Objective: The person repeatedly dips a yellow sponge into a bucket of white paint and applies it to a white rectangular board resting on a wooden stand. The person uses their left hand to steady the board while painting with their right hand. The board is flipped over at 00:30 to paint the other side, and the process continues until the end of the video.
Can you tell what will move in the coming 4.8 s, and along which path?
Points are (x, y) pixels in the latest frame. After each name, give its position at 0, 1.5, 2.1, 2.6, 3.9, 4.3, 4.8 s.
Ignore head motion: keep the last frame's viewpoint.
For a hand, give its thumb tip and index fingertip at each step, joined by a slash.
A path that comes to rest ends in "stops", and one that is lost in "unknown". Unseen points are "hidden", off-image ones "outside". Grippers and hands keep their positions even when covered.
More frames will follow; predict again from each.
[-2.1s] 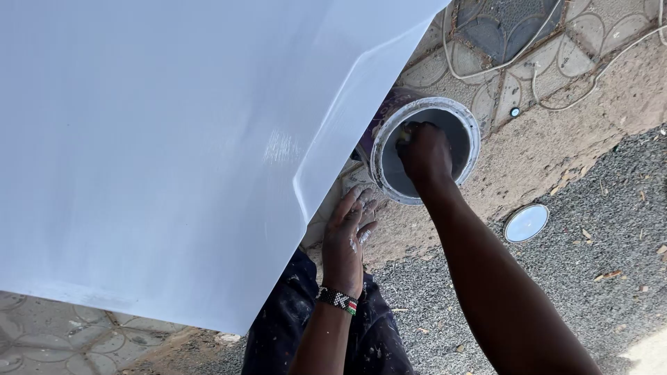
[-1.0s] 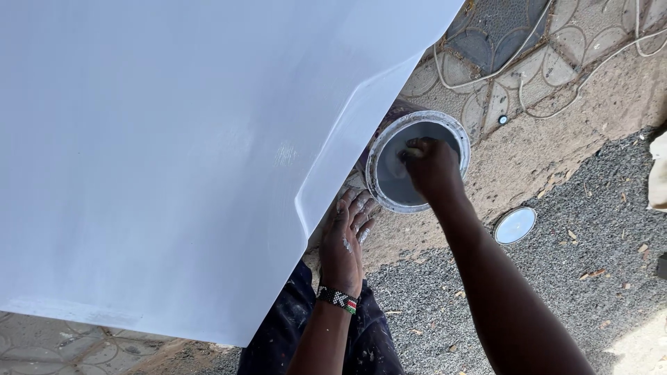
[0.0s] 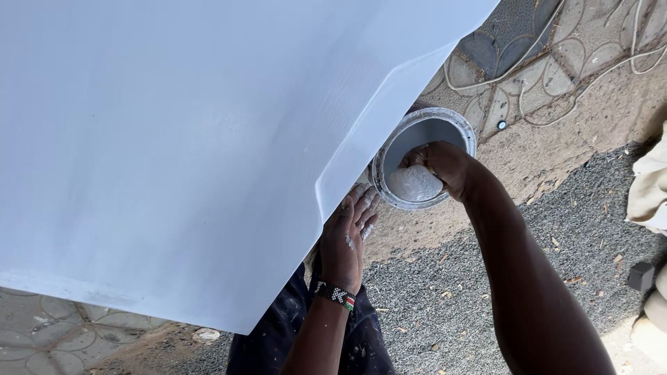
paint-soaked yellow sponge: (415, 181) (469, 184) (407, 71) (218, 238) (233, 241) outside (258, 147)
left hand: (348, 197)/(363, 183) (382, 224)/(395, 208) outside/(65, 115) outside/(150, 37) outside/(92, 46) outside/(41, 34) outside/(4, 31)
right hand: (415, 173)/(405, 174) (489, 186)/(458, 165) (448, 40)/(439, 34) (218, 267)/(220, 261) (255, 264)/(235, 251) outside (255, 152)/(289, 175)

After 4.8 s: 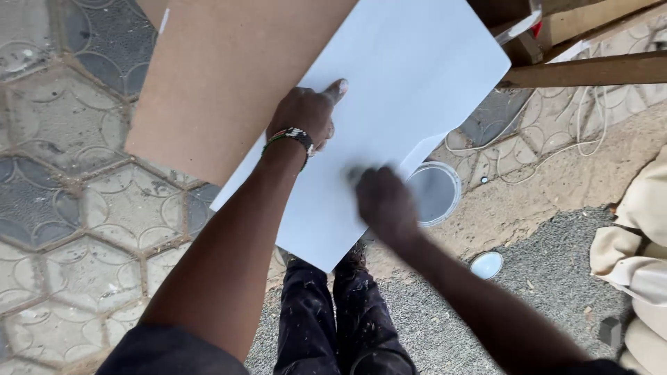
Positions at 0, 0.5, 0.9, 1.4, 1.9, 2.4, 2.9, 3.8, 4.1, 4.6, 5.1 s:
paint-soaked yellow sponge: (357, 175) (289, 249) (421, 222) (415, 185) (411, 202) (414, 211) (430, 212) (387, 119) (372, 131) (269, 255) (433, 55)
left hand: (343, 84)/(326, 132) (342, 80)/(328, 124) (378, 195)/(380, 173) (401, 236)/(393, 228) (399, 219)/(393, 212) (393, 214)/(390, 208) (392, 214)/(392, 202) (283, 109)/(261, 113) (292, 130)/(266, 114) (296, 126)/(271, 104) (306, 118)/(272, 104)
right hand: (358, 177)/(369, 191) (300, 268)/(285, 255) (423, 218)/(426, 216) (413, 190)/(416, 191) (426, 197)/(428, 200) (420, 197)/(412, 199) (431, 199)/(426, 199) (385, 117)/(390, 113) (378, 135)/(385, 149) (280, 279)/(268, 269) (422, 54)/(428, 48)

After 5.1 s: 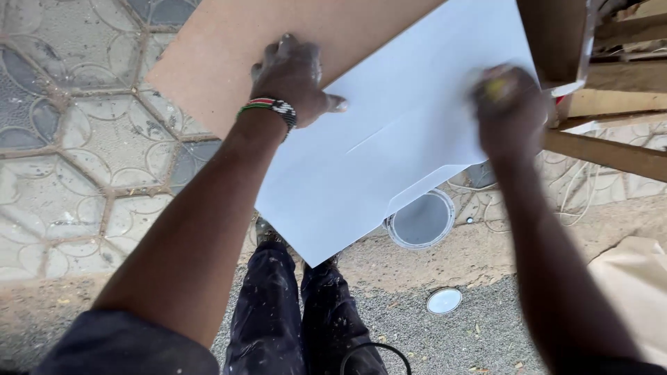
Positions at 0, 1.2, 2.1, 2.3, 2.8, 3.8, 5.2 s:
paint-soaked yellow sponge: (490, 86) (444, 113) (579, 2) (443, 84) (306, 227) (360, 192) (407, 224)
left hand: (346, 106)/(316, 80) (353, 101)/(315, 70) (350, 102)/(307, 70) (353, 105)/(303, 58) (345, 92)/(313, 80) (238, 99)/(249, 111) (392, 234)/(382, 221)
right hand: (479, 82)/(487, 78) (442, 119)/(451, 113) outside (441, 82)/(443, 74) (300, 231)/(305, 222) (367, 184)/(375, 172) (419, 217)/(416, 218)

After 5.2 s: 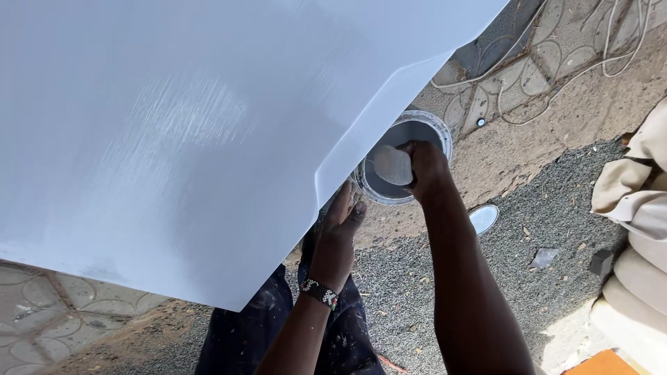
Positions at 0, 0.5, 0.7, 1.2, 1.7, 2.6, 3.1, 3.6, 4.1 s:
paint-soaked yellow sponge: (394, 165) (380, 167) (393, 175) (393, 180) (385, 138) (389, 175) (383, 187) (401, 181) (389, 142)
left hand: (365, 200)/(351, 180) (360, 193)/(356, 173) (352, 195)/(351, 175) (348, 197)/(349, 176) (345, 196)/(347, 177) (346, 197)/(352, 178) (349, 200)/(357, 183) (342, 202)/(356, 188) (340, 193)/(350, 183)
right hand: (406, 149)/(402, 151) (389, 157)/(381, 159) (397, 162)/(400, 159) (401, 164)/(391, 174) (385, 144)/(387, 141) (398, 165)/(389, 164) (389, 175)/(381, 176) (407, 167)/(397, 167) (389, 148)/(392, 142)

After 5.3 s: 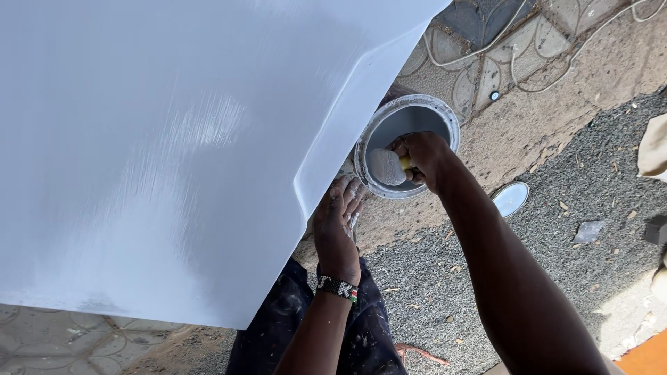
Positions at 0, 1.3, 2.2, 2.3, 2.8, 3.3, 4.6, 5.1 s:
paint-soaked yellow sponge: (391, 166) (393, 176) (383, 174) (390, 174) (395, 172) (494, 162) (168, 13) outside
left hand: (333, 190)/(348, 177) (344, 196)/(345, 181) (358, 199)/(353, 178) (356, 198)/(351, 176) (360, 203)/(356, 180) outside/(335, 345) outside outside
right hand: (401, 152)/(397, 156) (395, 156)/(396, 161) (386, 155)/(387, 160) (384, 155)/(382, 163) (394, 151)/(391, 162) (519, 169)/(485, 125) outside (114, 5)/(144, 0)

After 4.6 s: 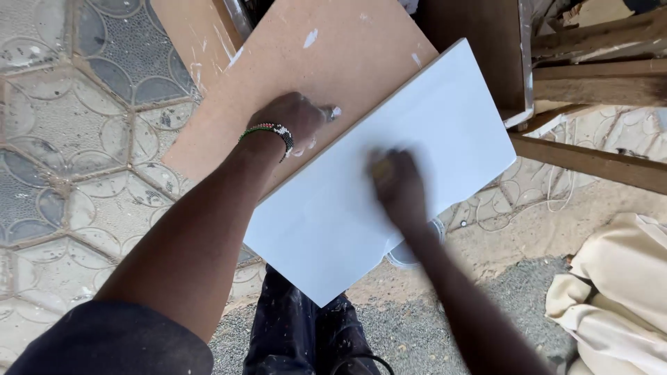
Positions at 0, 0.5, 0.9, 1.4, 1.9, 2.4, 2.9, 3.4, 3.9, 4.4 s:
paint-soaked yellow sponge: (378, 166) (365, 152) (491, 44) (466, 55) (404, 116) (345, 173) (479, 56) (429, 71) (241, 205) (359, 143)
left hand: (325, 117)/(328, 127) (309, 122)/(308, 114) (323, 127)/(303, 124) (333, 114)/(302, 126) (301, 117)/(304, 121) (230, 94)/(212, 140) (233, 217)/(237, 277) (249, 248)/(250, 302) (167, 294)/(194, 333) (158, 313)/(193, 346)
right hand: (396, 154)/(394, 167) (363, 157)/(371, 157) (477, 48)/(480, 54) (462, 73)/(465, 73) (243, 258)/(239, 253) (344, 171)/(343, 173) (468, 58)/(476, 50) (407, 64)/(415, 57) (237, 212)/(252, 198) (349, 147)/(353, 140)

